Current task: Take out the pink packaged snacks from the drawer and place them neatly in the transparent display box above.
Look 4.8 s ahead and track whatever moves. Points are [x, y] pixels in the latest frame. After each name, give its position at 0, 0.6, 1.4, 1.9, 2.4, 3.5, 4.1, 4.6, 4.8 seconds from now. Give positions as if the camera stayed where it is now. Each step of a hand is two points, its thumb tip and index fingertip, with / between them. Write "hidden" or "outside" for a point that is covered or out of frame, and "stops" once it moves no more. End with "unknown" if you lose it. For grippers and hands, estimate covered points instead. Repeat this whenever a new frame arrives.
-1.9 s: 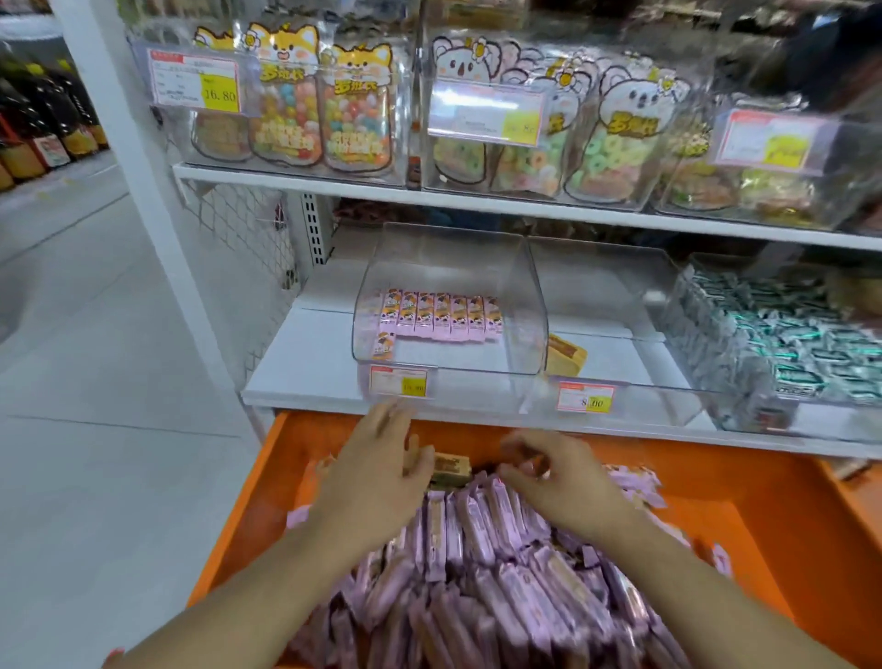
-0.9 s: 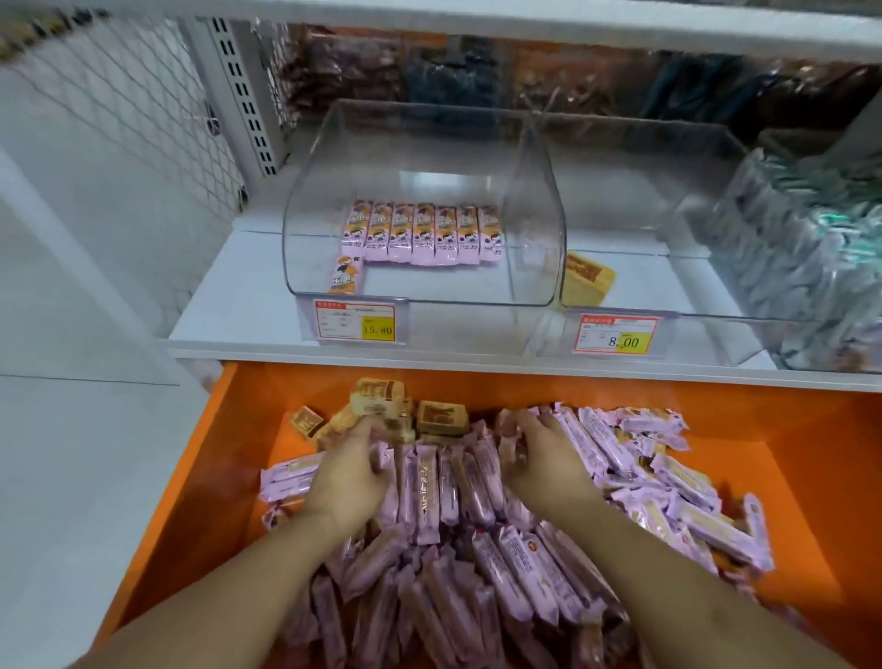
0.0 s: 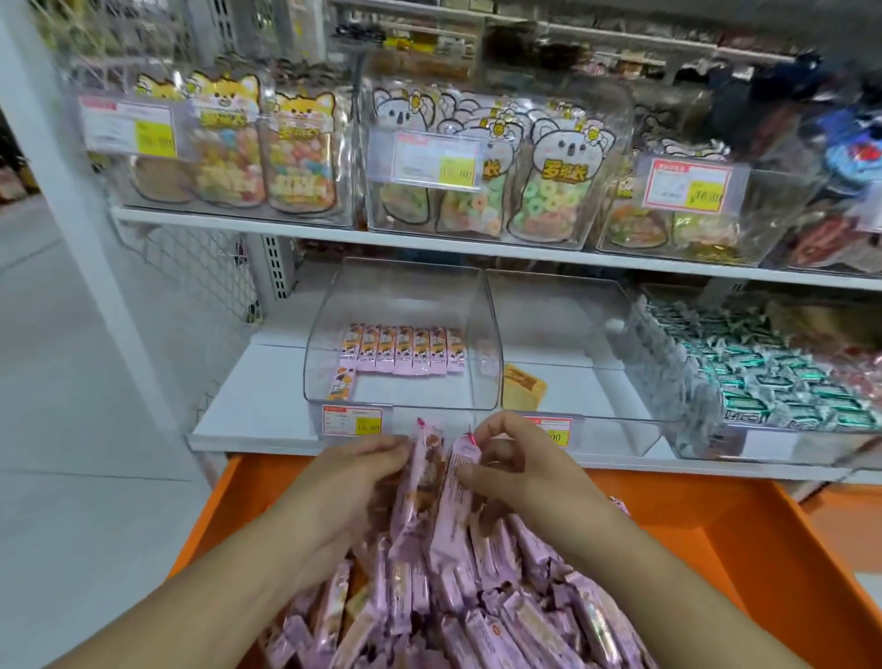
pink wrapped snack bar: [416, 490] [427, 475] [388, 338] [359, 387] stops
pink wrapped snack bar: [453, 502] [455, 482] [411, 342] [382, 387] stops
pink wrapped snack bar: hidden hidden hidden hidden hidden hidden [401, 581] [422, 575] [450, 550]
pink wrapped snack bar: hidden hidden hidden hidden hidden hidden hidden [477, 547] [501, 551]
left hand: [410, 453]/[425, 451] [445, 467]/[447, 439] [323, 367]/[316, 307] [320, 371]/[308, 302] [323, 372]/[311, 303] [408, 599]/[406, 522] [411, 587]/[415, 545] [422, 571]/[413, 527] [438, 555]/[433, 496]
right hand: [461, 470]/[479, 452] [463, 441]/[480, 426] [392, 322]/[406, 305] [358, 371]/[373, 346] [359, 398]/[360, 364] [500, 593]/[500, 555] [517, 610]/[502, 585] [488, 569]/[485, 534] [485, 523]/[485, 485]

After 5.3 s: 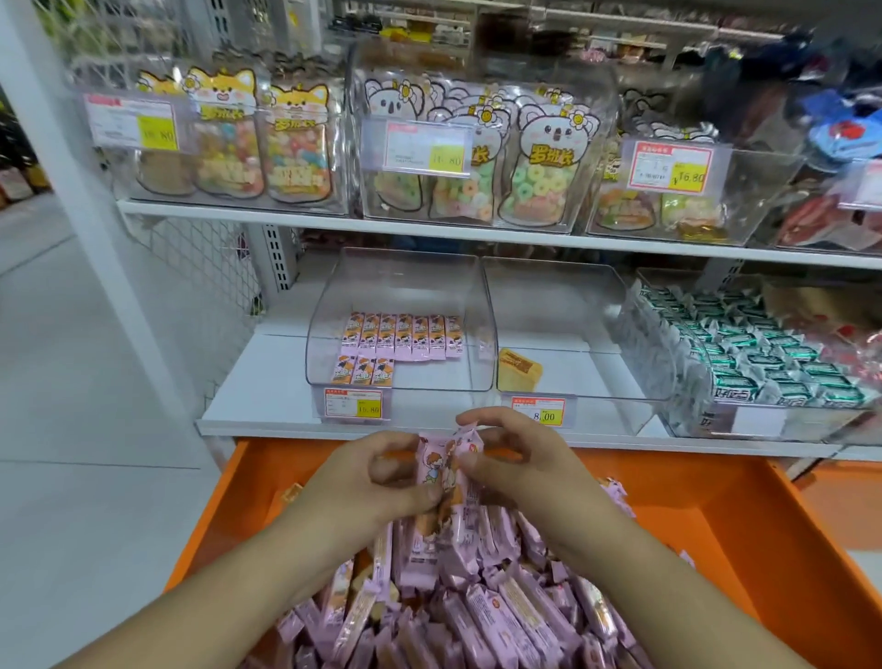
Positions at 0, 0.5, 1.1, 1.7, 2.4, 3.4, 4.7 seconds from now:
pink wrapped snack bar: [426, 508] [430, 459] [422, 355] [402, 376] stops
pink wrapped snack bar: [462, 499] [460, 465] [445, 363] [420, 377] stops
pink wrapped snack bar: hidden hidden hidden hidden hidden [443, 543] [447, 490]
pink wrapped snack bar: hidden hidden hidden hidden hidden [523, 503] [480, 492]
left hand: [437, 501]/[437, 453] [449, 444]/[433, 398] [404, 379]/[389, 334] [380, 420]/[370, 357] [383, 421]/[371, 358] [448, 559]/[455, 494] [450, 504]/[446, 462]
right hand: [459, 454]/[459, 422] [457, 430]/[464, 406] [438, 337]/[437, 319] [402, 354]/[402, 340] [400, 382]/[397, 353] [517, 526]/[521, 481] [478, 500]/[475, 470]

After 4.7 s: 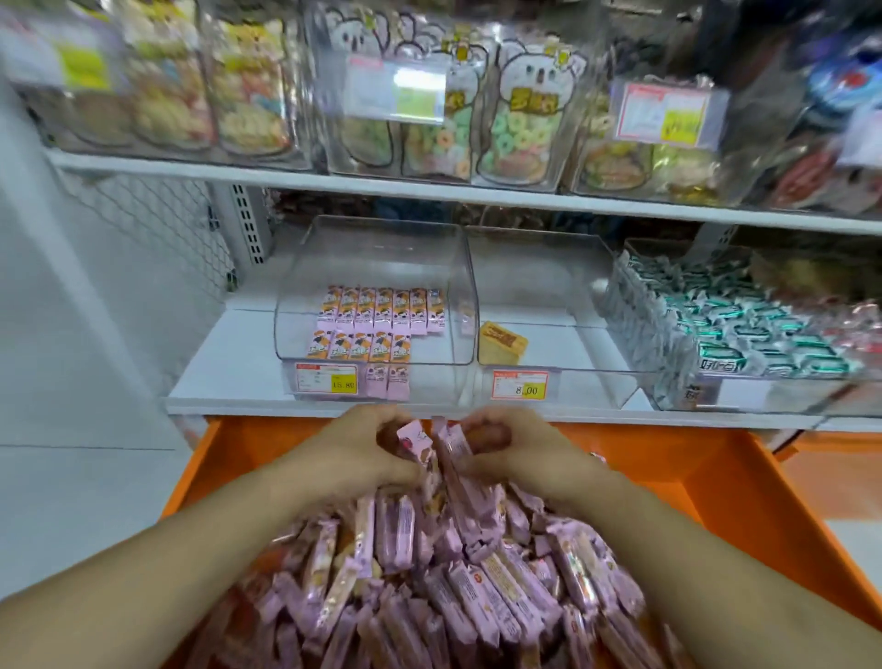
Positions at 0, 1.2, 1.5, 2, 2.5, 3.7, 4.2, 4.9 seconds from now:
pink wrapped snack bar: [423, 465] [410, 415] [408, 418] [406, 405] [422, 293] [419, 359] stops
pink wrapped snack bar: [459, 466] [443, 408] [442, 418] [436, 403] [443, 298] [440, 361] stops
left hand: [426, 479]/[423, 436] [419, 375]/[406, 348] [416, 390]/[408, 356] [436, 387]/[404, 345] [440, 293]/[440, 254] [439, 355]/[435, 327] [437, 342]/[440, 327] [479, 568]/[472, 520]
right hand: [457, 474]/[453, 443] [446, 409]/[448, 362] [444, 408]/[447, 373] [433, 381]/[436, 358] [475, 321]/[471, 273] [473, 328]/[473, 279] [479, 334]/[477, 286] [522, 540]/[518, 529]

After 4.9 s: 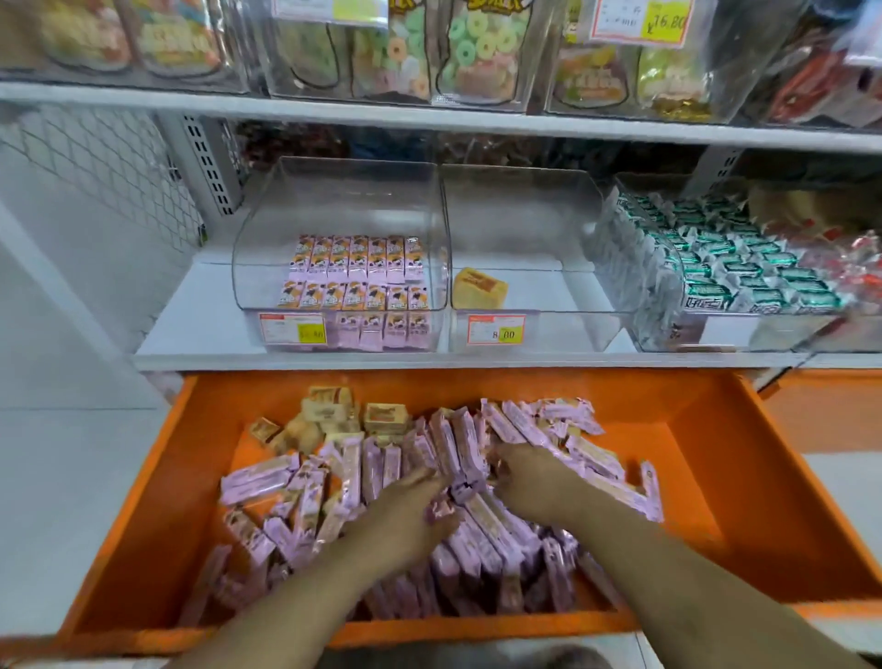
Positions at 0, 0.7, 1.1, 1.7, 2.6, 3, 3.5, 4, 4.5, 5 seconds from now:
pink wrapped snack bar: hidden [452, 550] [439, 537] [422, 422] [394, 351] [396, 363] [383, 372] [381, 252] [399, 249] [395, 255]
pink wrapped snack bar: hidden [495, 525] [500, 534] [467, 413] [425, 359] [431, 360] [412, 359] [404, 247] [416, 247] [415, 248]
left hand: [458, 513]/[453, 469] [458, 549]/[455, 513] [450, 528]/[438, 500] [436, 402]/[400, 411] [384, 347]/[388, 351] [381, 370]/[408, 356] [395, 371]/[394, 348] [399, 246]/[389, 228] [413, 238]/[397, 222] [395, 228]/[387, 217]
right hand: [501, 486]/[499, 476] [484, 538]/[501, 507] [493, 546]/[505, 526] [475, 448]/[472, 403] [396, 367]/[420, 324] [428, 352]/[440, 319] [411, 356]/[416, 324] [432, 263]/[449, 221] [443, 284]/[457, 237] [454, 290]/[451, 234]

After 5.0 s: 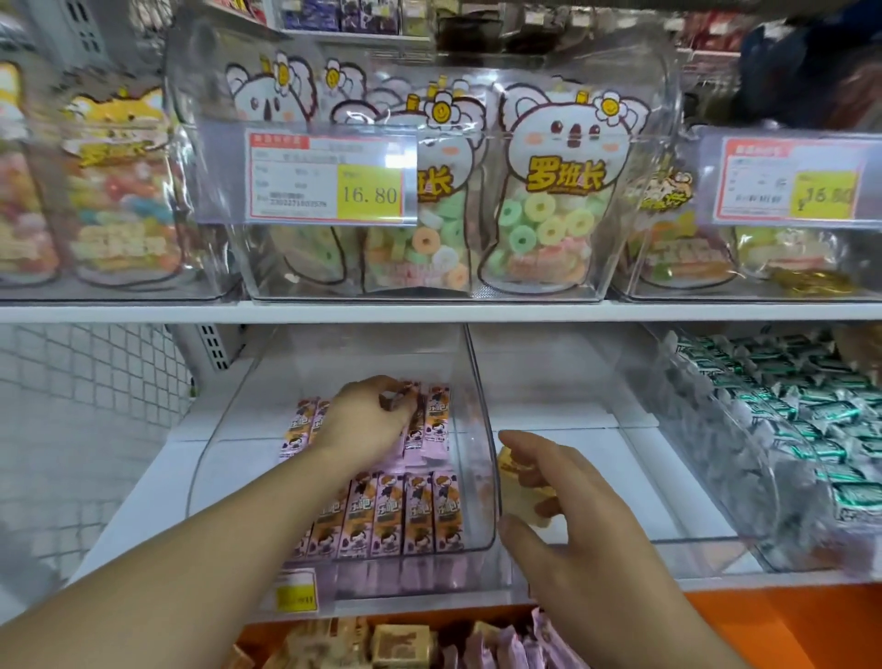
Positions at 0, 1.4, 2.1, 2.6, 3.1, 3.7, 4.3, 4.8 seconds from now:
pink wrapped snack bar: hidden hidden outside outside outside [408, 629] [414, 650] [380, 625]
left hand: [413, 396]/[402, 378] [452, 478]/[464, 429] outside outside outside outside/[407, 649] outside [431, 665]/[388, 640]
right hand: [505, 517]/[498, 441] [537, 541]/[528, 469] outside outside outside [499, 660]/[491, 583] [452, 593]/[481, 613] [450, 582]/[457, 550]

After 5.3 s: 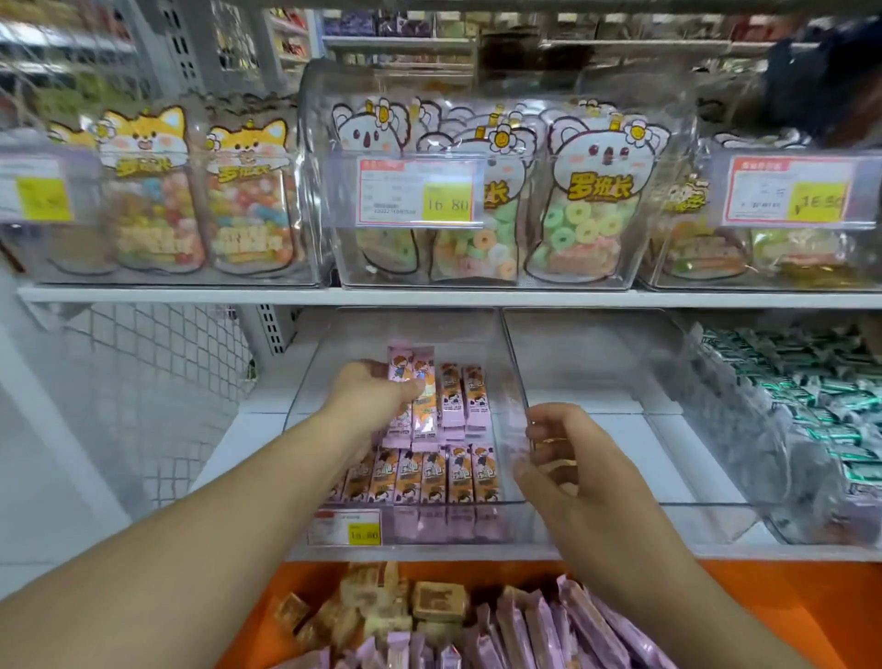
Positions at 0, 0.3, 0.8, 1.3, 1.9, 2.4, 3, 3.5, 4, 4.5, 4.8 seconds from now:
pink wrapped snack bar: [400, 393] [406, 410] [403, 408] [414, 395] stops
pink wrapped snack bar: [425, 397] [428, 419] [428, 417] [433, 401] stops
pink wrapped snack bar: hidden hidden hidden hidden hidden hidden outside outside outside [429, 601] [386, 574]
pink wrapped snack bar: hidden hidden hidden hidden hidden hidden [579, 617] outside outside [473, 597] [430, 576]
left hand: [427, 384]/[401, 378] [432, 399]/[401, 389] [432, 423]/[403, 376] [429, 435]/[433, 381] [442, 415]/[442, 373] outside outside/[469, 620] outside/[444, 651] outside/[478, 599] [469, 602]/[428, 518] [445, 565]/[409, 479]
right hand: [515, 458]/[525, 416] [510, 457]/[520, 417] [509, 469]/[518, 424] [509, 467]/[516, 423] [516, 472]/[519, 431] [591, 637]/[578, 635] [583, 656]/[595, 617] outside outside/[519, 667] [460, 618]/[459, 555] [412, 500]/[422, 416]

